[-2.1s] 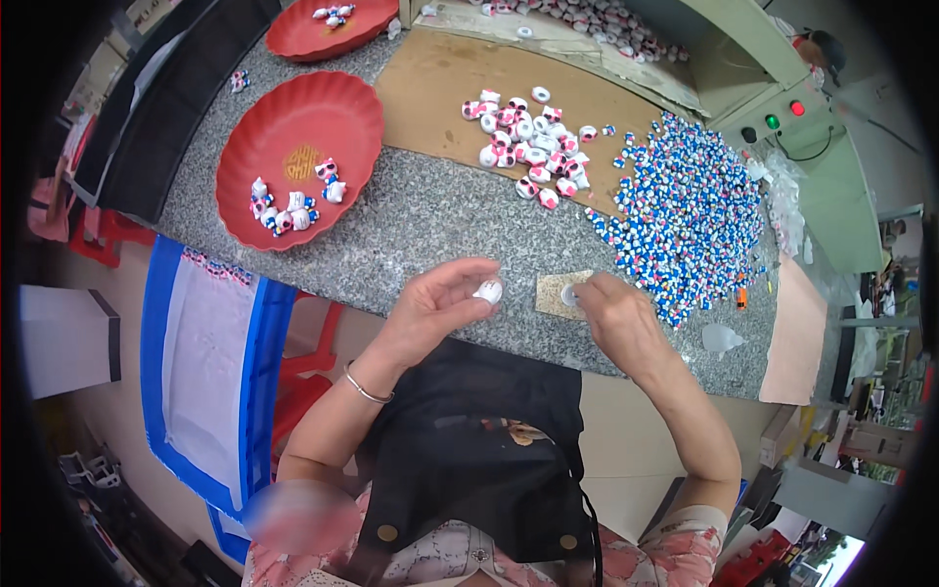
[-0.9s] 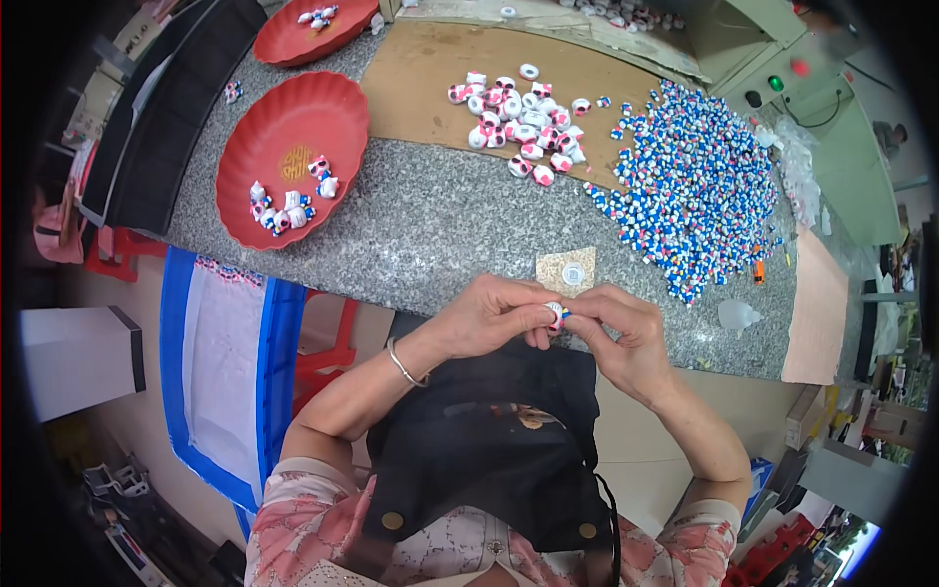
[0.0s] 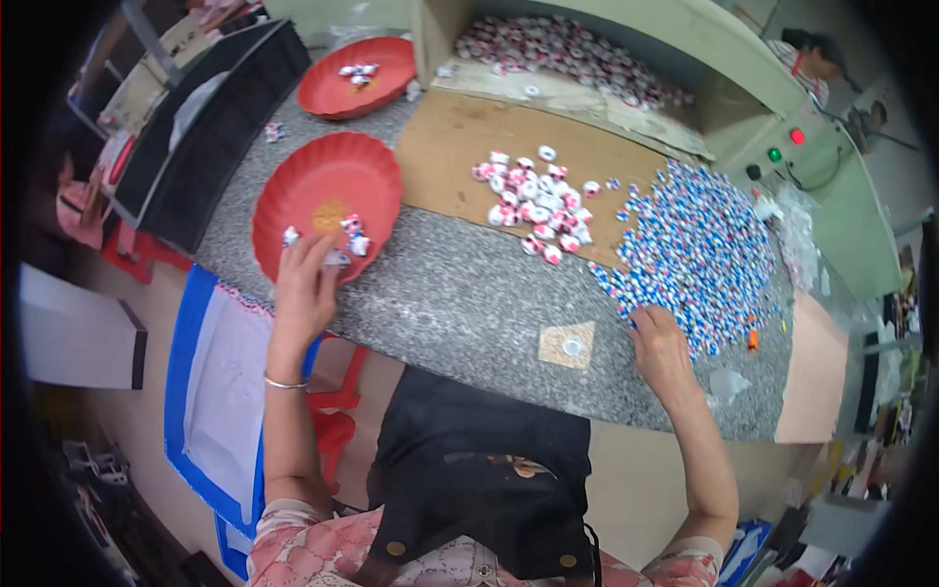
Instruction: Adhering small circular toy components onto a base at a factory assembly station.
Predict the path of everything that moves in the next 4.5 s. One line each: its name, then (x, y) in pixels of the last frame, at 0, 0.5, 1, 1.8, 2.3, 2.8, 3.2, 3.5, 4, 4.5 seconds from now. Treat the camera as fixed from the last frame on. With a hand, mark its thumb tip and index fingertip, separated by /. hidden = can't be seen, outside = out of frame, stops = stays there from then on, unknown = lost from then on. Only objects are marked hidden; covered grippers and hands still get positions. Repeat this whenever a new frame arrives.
small blue toy body: (441, 306) (341, 261) (341, 261) (341, 261) (341, 261) (341, 261) (341, 261) hidden hidden hidden
white and pink toy head: (499, 214) (491, 210) (499, 358) (541, 347) (555, 379) (528, 338) (513, 326) (356, 242) hidden hidden
small blue toy body: hidden (622, 336) (607, 354) (576, 345) (566, 378) (536, 333) (523, 316) (363, 232) hidden hidden
white and pink toy head: (533, 245) (533, 245) (533, 245) (533, 245) (533, 245) (533, 245) (533, 245) (533, 245) (533, 245) (495, 312)
small blue toy body: hidden hidden hidden hidden hidden hidden hidden (641, 346) (630, 357) (618, 369)
left hand: (333, 263)/(335, 233) (495, 221)/(489, 201) (493, 363)/(506, 340) (536, 360)/(544, 336) (550, 377)/(569, 371) (517, 330)/(539, 325) (500, 313)/(523, 309) (361, 252)/(359, 226) (525, 267)/(524, 246) (504, 319)/(503, 307)
right hand: (636, 333)/(633, 317) (625, 346)/(623, 330) (612, 358)/(612, 348) (586, 351)/(583, 342) (568, 387)/(564, 376) (637, 349)/(633, 333) (657, 346)/(655, 335) (642, 350)/(641, 337) (630, 363)/(627, 352) (617, 374)/(617, 361)

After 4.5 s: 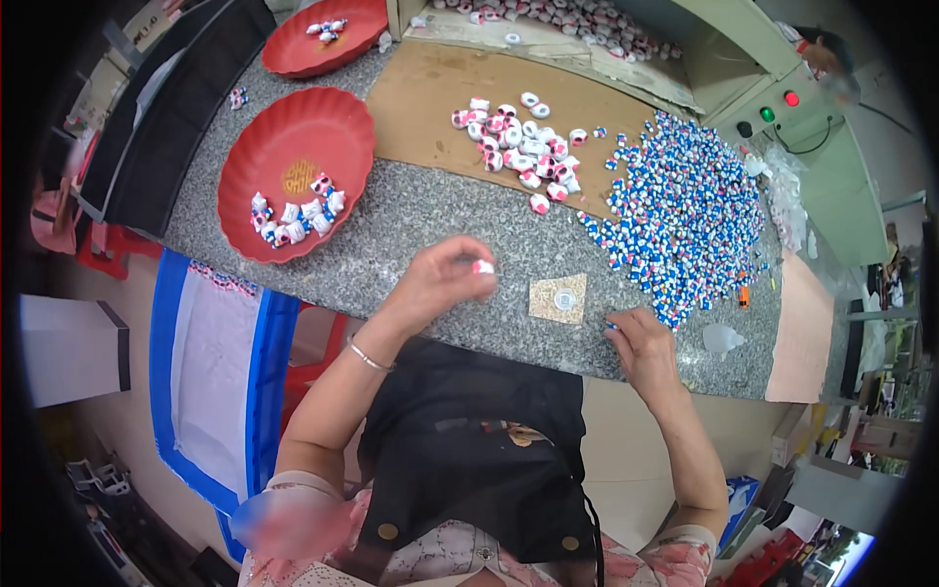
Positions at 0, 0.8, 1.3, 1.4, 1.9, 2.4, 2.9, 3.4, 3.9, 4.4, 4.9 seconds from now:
white and pink toy head: (483, 269) (488, 306) (542, 312) (553, 322) (548, 341) (343, 219) hidden hidden hidden hidden hidden
small blue toy body: (612, 326) (569, 302) (571, 308) (566, 318) (558, 339) (349, 207) hidden hidden hidden hidden hidden
white and pink toy head: (538, 204) (538, 204) (538, 204) (538, 204) (538, 204) (538, 204) (538, 204) (525, 234) (494, 296) (537, 307) (552, 336)
small blue toy body: hidden hidden hidden hidden hidden hidden (619, 297) (591, 312) (571, 301) (568, 303) (564, 337)
left hand: (492, 276)/(490, 263) (489, 321)/(499, 294) (538, 326)/(545, 300) (543, 335)/(554, 309) (541, 340)/(561, 332) (348, 232)/(350, 204) (508, 225)/(512, 203) (525, 242)/(533, 222) (495, 315)/(503, 285) (535, 321)/(542, 297) (546, 339)/(567, 330)
right hand: (612, 332)/(611, 318) (579, 308)/(573, 302) (576, 315)/(573, 306) (571, 326)/(566, 316) (561, 346)/(557, 333) (639, 290)/(633, 276) (622, 306)/(619, 293) (598, 317)/(596, 305) (581, 306)/(576, 300) (573, 312)/(567, 300) (563, 347)/(559, 333)

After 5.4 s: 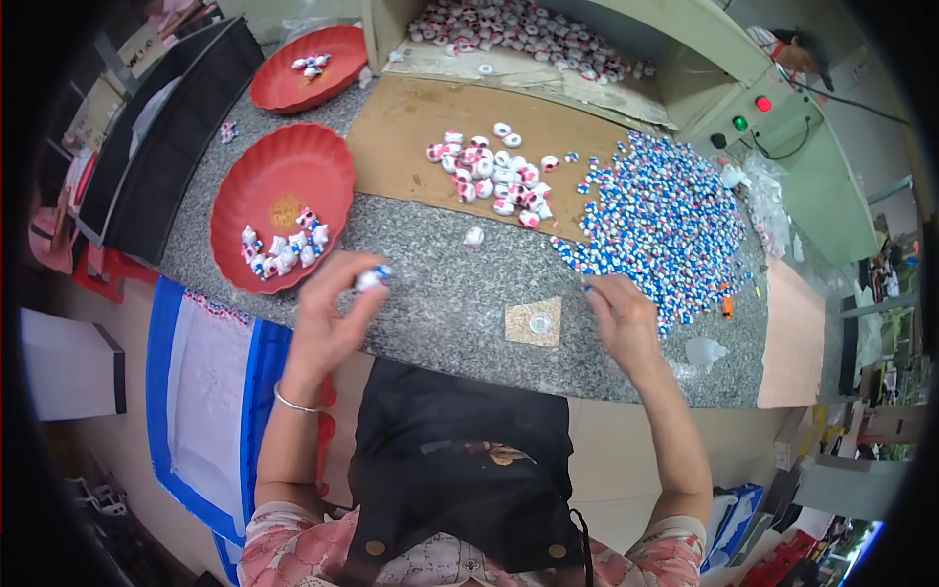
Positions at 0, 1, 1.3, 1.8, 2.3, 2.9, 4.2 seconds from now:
white and pink toy head: (474, 236) (482, 313) (465, 325) (476, 322) (506, 320) (523, 357) (498, 367)
small blue toy body: hidden (583, 320) (592, 324) (547, 324) (552, 317) (535, 357) (509, 366)
left hand: (379, 292)/(380, 270) (481, 324)/(489, 302) (467, 344)/(472, 314) (483, 342)/(486, 310) (507, 335)/(513, 310) (519, 356)/(534, 355) (491, 373)/(506, 355)
right hand: (585, 302)/(584, 287) (592, 331)/(587, 318) (593, 330)/(592, 318) (556, 328)/(550, 323) (556, 323)/(554, 314) (536, 365)/(530, 354) (516, 376)/(511, 355)

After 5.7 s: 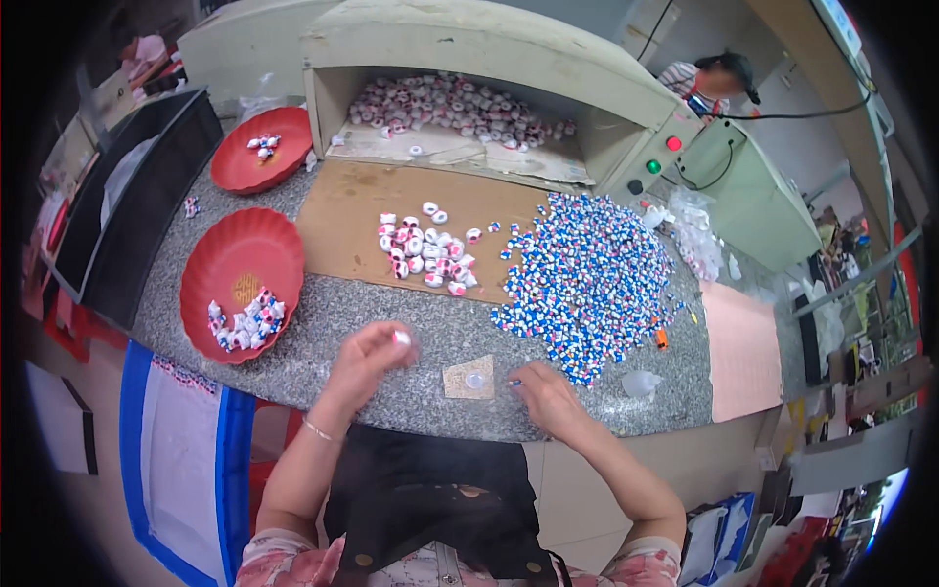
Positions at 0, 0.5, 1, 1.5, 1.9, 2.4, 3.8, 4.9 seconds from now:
white and pink toy head: (402, 339) (430, 374) (421, 377) (419, 375) (444, 378) (467, 409) hidden hidden
small blue toy body: (515, 383) (522, 381) (518, 378) (479, 380) (482, 376) (478, 407) hidden hidden
white and pink toy head: hidden hidden hidden hidden hidden hidden (399, 241) (416, 384)
small blue toy body: hidden hidden hidden hidden hidden hidden (524, 379) (484, 376)
left hand: (401, 343)/(405, 328) (428, 387)/(436, 362) (421, 393)/(425, 365) (424, 391)/(423, 363) (447, 392)/(449, 368) (464, 410)/(483, 404) (395, 250)/(405, 235) (416, 402)/(423, 371)
right hand: (518, 389)/(512, 379) (530, 388)/(523, 380) (526, 385)/(523, 377) (494, 385)/(484, 378) (489, 382)/(486, 372) (480, 415)/(475, 404) (533, 389)/(527, 380) (494, 382)/(488, 377)

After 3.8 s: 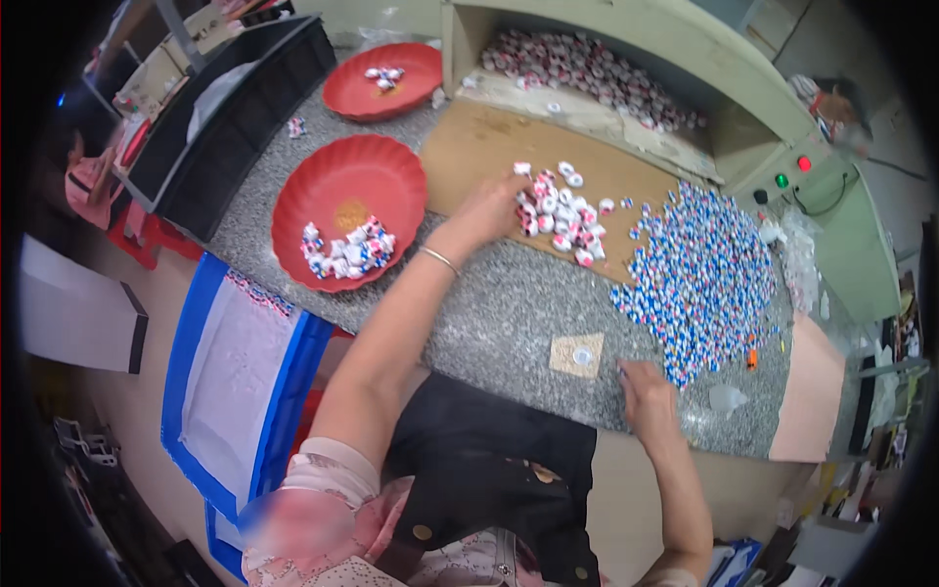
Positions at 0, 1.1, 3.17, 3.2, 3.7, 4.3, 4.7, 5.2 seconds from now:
white and pink toy head: (522, 197) (518, 348) (559, 388) (560, 381) (363, 232) hidden hidden hidden
small blue toy body: (621, 365) (586, 354) (569, 388) (570, 383) hidden hidden hidden hidden
white and pink toy head: hidden hidden hidden hidden hidden (531, 208) (522, 314) (529, 352)
left hand: (516, 205)/(530, 191) (514, 366)/(529, 336) (559, 385)/(580, 381) (559, 380)/(580, 376) (365, 262)/(375, 236) (525, 216)/(531, 206) (515, 318)/(526, 302) (524, 367)/(536, 338)
right hand: (625, 378)/(623, 367) (594, 362)/(590, 356) (574, 394)/(572, 380) (571, 390)/(570, 375) (653, 339)/(653, 333) (661, 343)/(654, 339) (633, 364)/(632, 351) (622, 375)/(621, 363)

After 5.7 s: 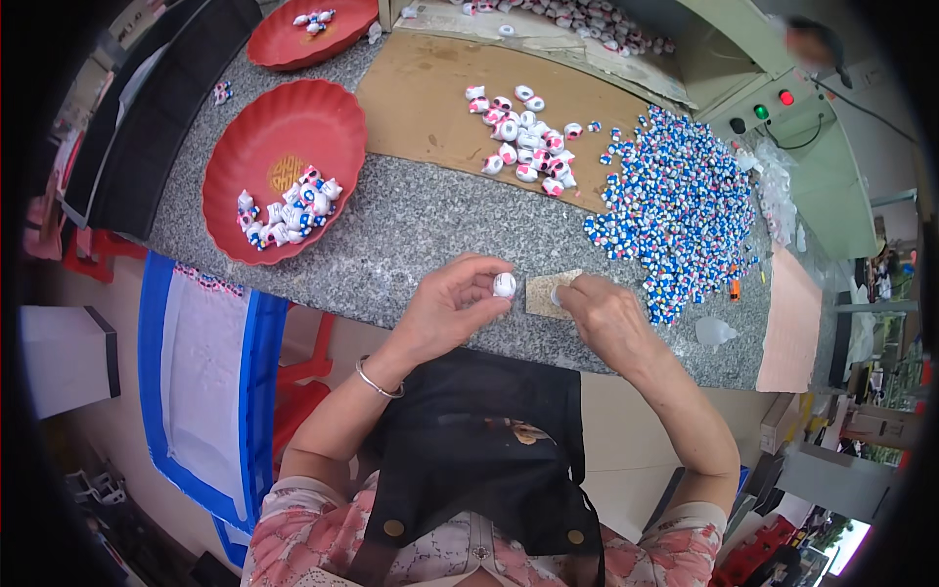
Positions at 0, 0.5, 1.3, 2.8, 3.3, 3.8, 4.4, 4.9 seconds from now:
white and pink toy head: (503, 285) (548, 307) (404, 242) hidden hidden hidden hidden hidden
small blue toy body: (560, 295) (562, 302) (420, 233) hidden hidden hidden hidden hidden
white and pink toy head: (493, 164) (493, 164) (493, 164) (498, 289) (509, 289) (551, 327) (432, 249) hidden
small blue toy body: hidden hidden hidden (570, 296) (565, 295) (564, 325) (446, 244) hidden
left hand: (506, 306)/(513, 270) (539, 319)/(549, 290) (415, 252)/(425, 227) (486, 301)/(501, 272) (509, 309)/(513, 275) (539, 336)/(558, 309) (438, 263)/(446, 242) (476, 184)/(476, 163)
right hand: (573, 302)/(562, 292) (569, 309)/(562, 300) (634, 293)/(632, 275) (580, 302)/(573, 292) (575, 298)/(569, 286) (569, 329)/(563, 317) (597, 288)/(591, 266) (617, 276)/(607, 262)

